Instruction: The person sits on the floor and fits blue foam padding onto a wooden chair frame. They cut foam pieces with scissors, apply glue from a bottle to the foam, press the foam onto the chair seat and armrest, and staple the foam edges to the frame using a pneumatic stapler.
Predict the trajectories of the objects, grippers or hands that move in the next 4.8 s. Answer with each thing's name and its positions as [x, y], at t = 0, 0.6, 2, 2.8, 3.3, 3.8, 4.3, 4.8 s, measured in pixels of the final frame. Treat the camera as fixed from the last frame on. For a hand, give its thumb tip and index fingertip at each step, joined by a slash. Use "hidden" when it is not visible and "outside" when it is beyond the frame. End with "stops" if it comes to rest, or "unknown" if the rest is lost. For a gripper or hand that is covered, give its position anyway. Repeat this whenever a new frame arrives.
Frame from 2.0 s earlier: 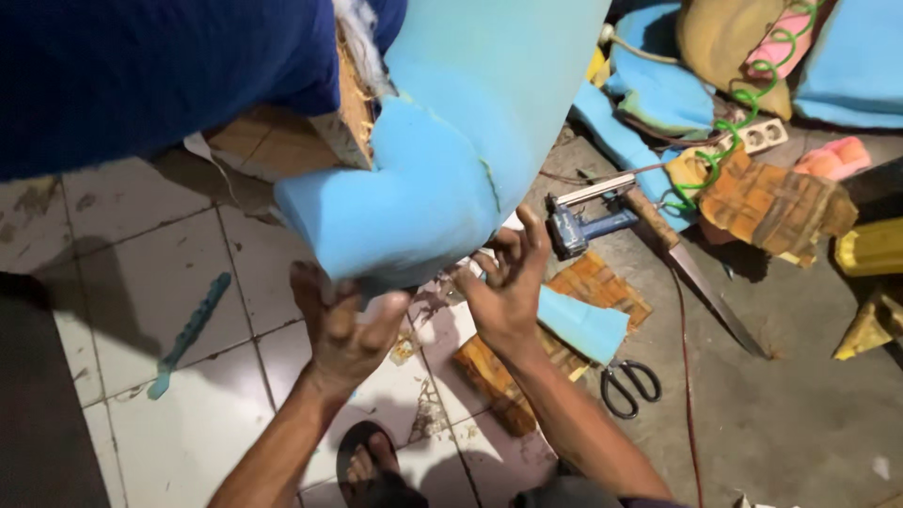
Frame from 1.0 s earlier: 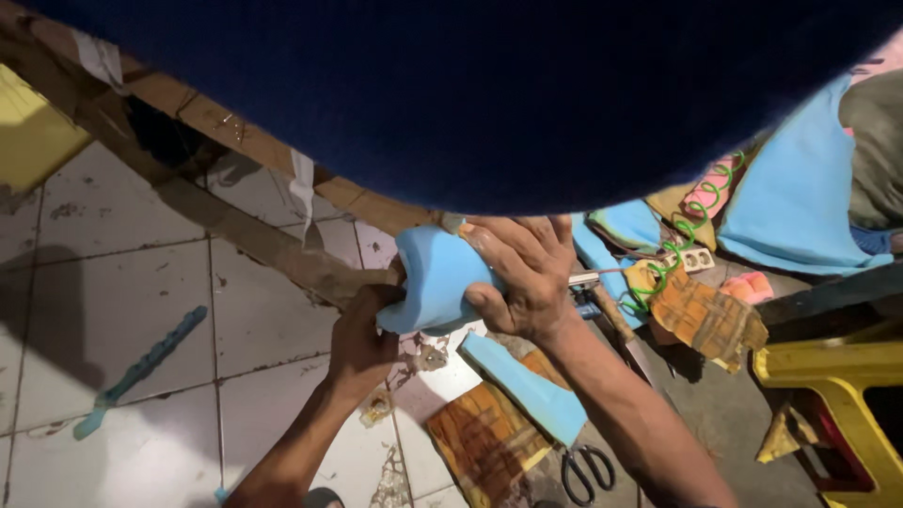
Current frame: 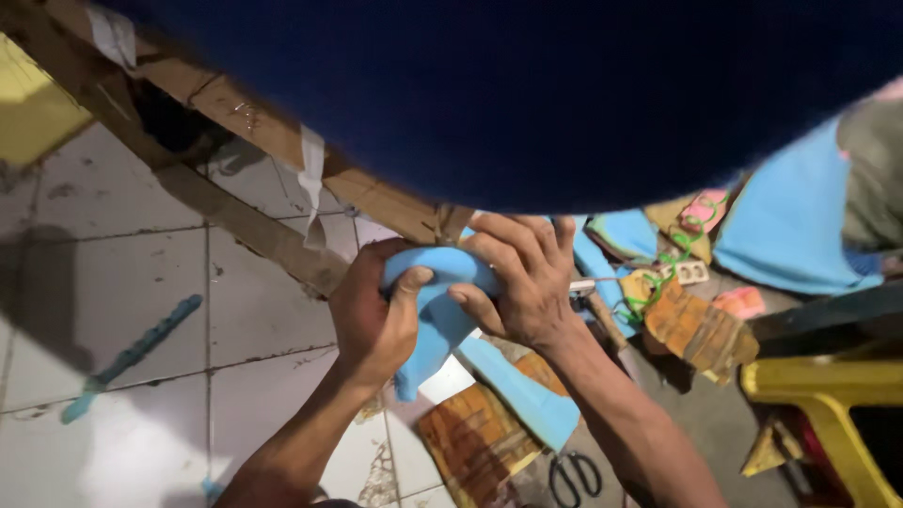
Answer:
blue foam padding piece: [437, 303] [422, 295] [363, 250] [375, 263] [380, 270] [399, 273] [446, 280] [472, 318]
blue pneumatic stapler: [581, 294] [581, 294] [581, 294] [581, 294] [569, 314] [534, 339] [550, 361] [575, 368]
left hand: [426, 262]/[408, 248] [407, 253]/[370, 229] [379, 302]/[331, 253] [315, 242]/[326, 227] [335, 253]/[334, 235] [342, 252]/[360, 232] [448, 301]/[391, 259] [529, 268]/[554, 245]
right hand: [442, 282]/[469, 235] [445, 260]/[490, 190] [344, 301]/[444, 289] [423, 349]/[516, 319] [533, 335]/[543, 294] [525, 359]/[517, 314] [546, 367]/[531, 333] [519, 381]/[521, 342]

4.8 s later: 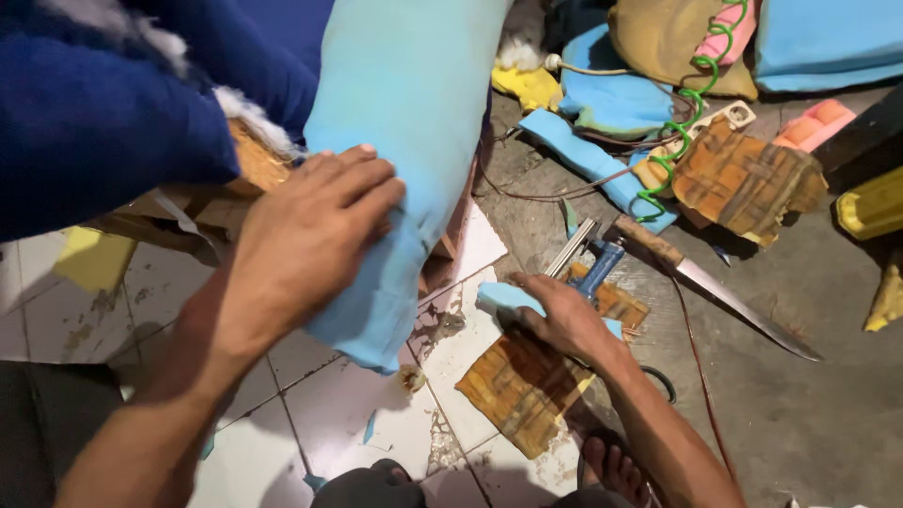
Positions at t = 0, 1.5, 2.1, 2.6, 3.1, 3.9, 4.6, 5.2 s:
blue foam padding piece: [370, 282] [345, 261] stops
left hand: [380, 217]/[399, 183] [533, 275]/[533, 273] [536, 282]/[530, 261] [529, 280]/[534, 265] [528, 271]/[524, 280] [507, 268]/[523, 280] [525, 296]/[541, 282] [519, 278]/[532, 278]
right hand: [524, 313]/[513, 274] [490, 369]/[514, 261] [472, 350]/[468, 319] [476, 344]/[493, 291] [480, 348]/[487, 325] [489, 344]/[503, 290] [477, 360]/[522, 271] [478, 351]/[526, 267]

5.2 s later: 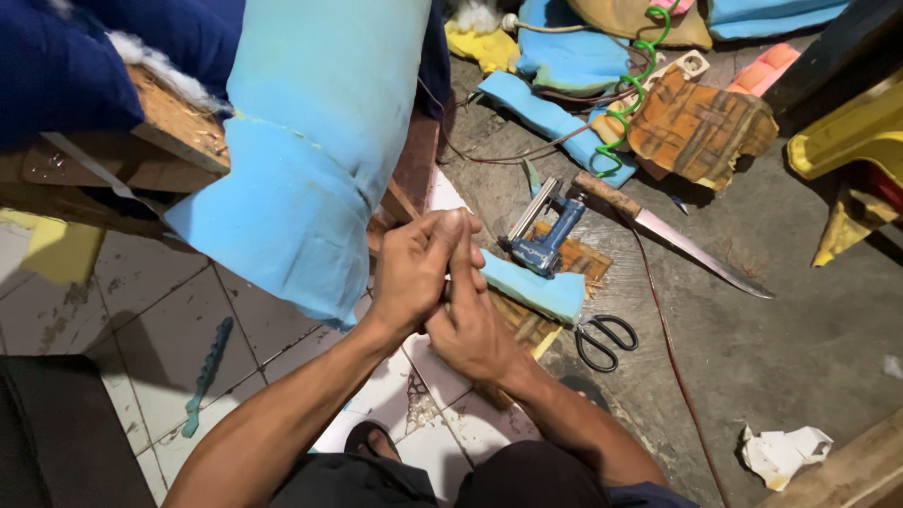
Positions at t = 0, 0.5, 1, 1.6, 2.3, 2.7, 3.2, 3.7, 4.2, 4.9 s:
blue foam padding piece: [275, 214] [275, 214] [275, 214] [275, 214] [275, 214] [275, 214] [275, 214] [275, 214] [280, 236] [204, 225]
left hand: [457, 223]/[477, 226] [459, 227]/[472, 230] [440, 210]/[473, 209] [443, 210]/[472, 230] [460, 211]/[468, 211] [427, 197]/[432, 198] [411, 211]/[487, 207] [447, 264]/[454, 245] [348, 166]/[272, 94] [312, 244]/[355, 202]
right hand: [429, 300]/[469, 214] [443, 322]/[460, 218] [494, 338]/[470, 222] [484, 350]/[448, 233] [474, 324]/[447, 214] [424, 297]/[438, 212] [420, 299]/[438, 232] [486, 238]/[465, 217] [405, 274]/[390, 267] [329, 265]/[354, 219]

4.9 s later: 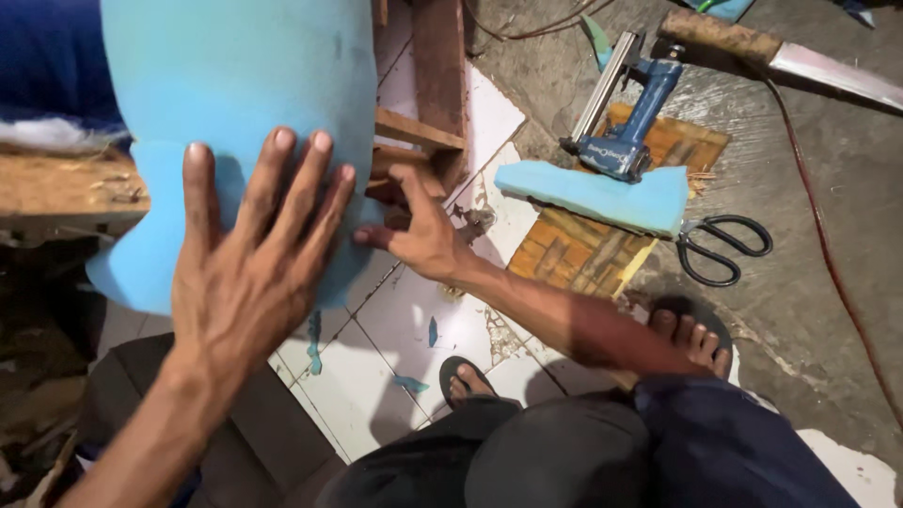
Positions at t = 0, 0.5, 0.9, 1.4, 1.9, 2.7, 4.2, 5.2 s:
blue foam padding piece: [212, 233] [184, 259] [170, 267] [168, 269] [163, 281] [148, 288] [179, 257] [220, 178]
blue pneumatic stapler: [624, 116] [624, 116] [624, 116] [624, 116] [561, 141] [441, 190] [460, 207] [534, 190]
left hand: [310, 236]/[341, 172] [302, 293]/[341, 226] [301, 278]/[328, 216] [290, 278]/[329, 218] [288, 269]/[318, 213] [284, 277]/[315, 220] [304, 294]/[340, 239] [318, 186]/[295, 153]
right hand: [355, 235]/[371, 172] [352, 237]/[346, 220] [332, 212]/[329, 192] [373, 203]/[386, 187] unknown

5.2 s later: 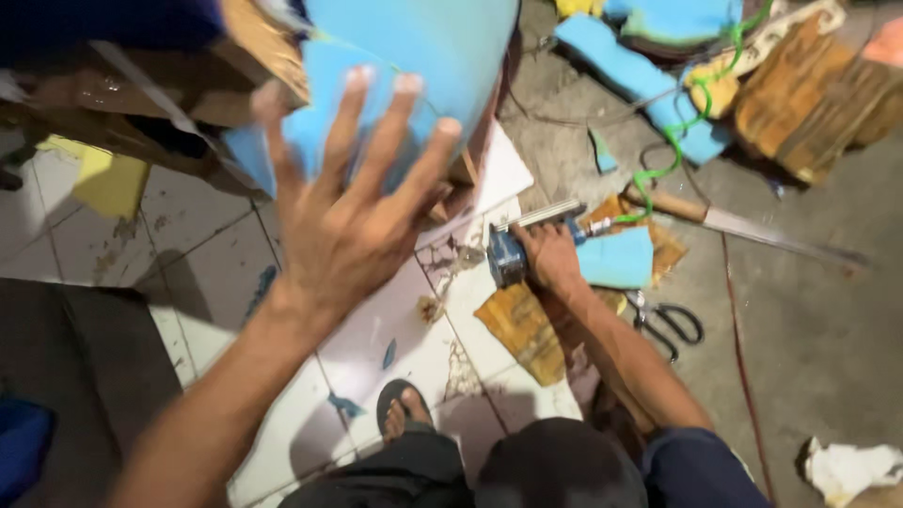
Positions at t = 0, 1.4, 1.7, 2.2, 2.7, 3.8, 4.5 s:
blue foam padding piece: [346, 120] [334, 132] [339, 132] [346, 124] [400, 117] [422, 96] [431, 94]
blue pneumatic stapler: [533, 243] [513, 165] [510, 152] [497, 156] [509, 170] [515, 176] [507, 186]
left hand: [424, 161]/[428, 125] [337, 113]/[313, 108] [344, 123]/[320, 109] [353, 126]/[318, 104] [398, 132]/[372, 107] [403, 123]/[395, 116] [405, 127]/[395, 118]
right hand: [517, 247]/[499, 208] [450, 204]/[425, 140] [463, 206]/[439, 139] [447, 217]/[435, 156] [457, 231]/[441, 162] [471, 212]/[463, 172] [479, 223]/[469, 179]

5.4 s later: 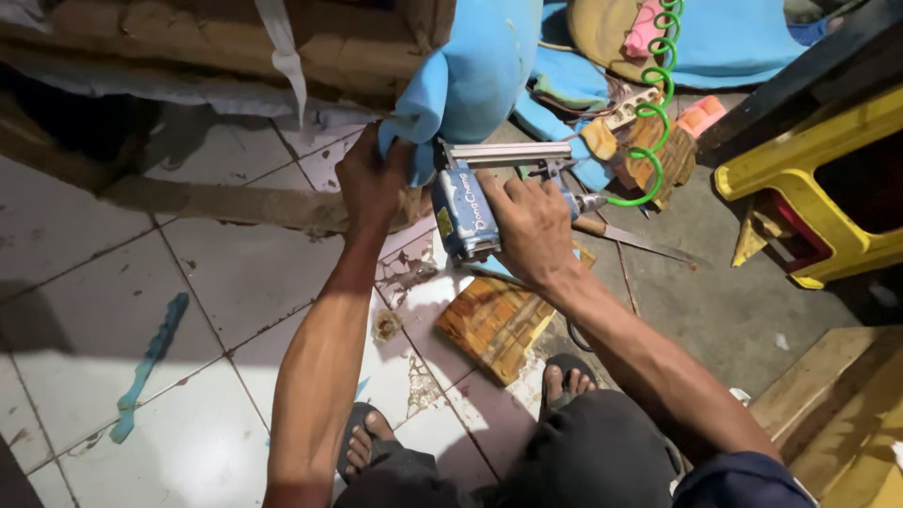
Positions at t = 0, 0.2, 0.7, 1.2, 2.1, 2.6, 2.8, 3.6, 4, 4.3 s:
blue foam padding piece: [440, 102] [447, 108] [437, 106] [433, 111] [431, 107] [429, 109] [429, 111] [402, 112] [409, 119] [410, 116]
blue pneumatic stapler: [487, 195] [484, 185] [492, 198] [483, 190] [477, 193] [487, 210] [482, 201] [483, 203] [468, 197] [480, 203]
left hand: [407, 137]/[395, 124] [410, 144]/[400, 133] [405, 143]/[397, 128] [414, 165]/[394, 142] [396, 163]/[392, 138] [403, 162]/[397, 146] [398, 162]/[396, 140] [383, 161]/[382, 136] [390, 168]/[387, 145] [378, 162]/[376, 139]
right hand: [483, 215]/[480, 171] [487, 203]/[483, 171] [482, 214]/[480, 175] [490, 199]/[477, 176] [482, 210]/[472, 184] [484, 226]/[476, 195] [484, 212]/[474, 186] [478, 218]/[468, 192] [468, 210]/[455, 187] [474, 216]/[460, 187]

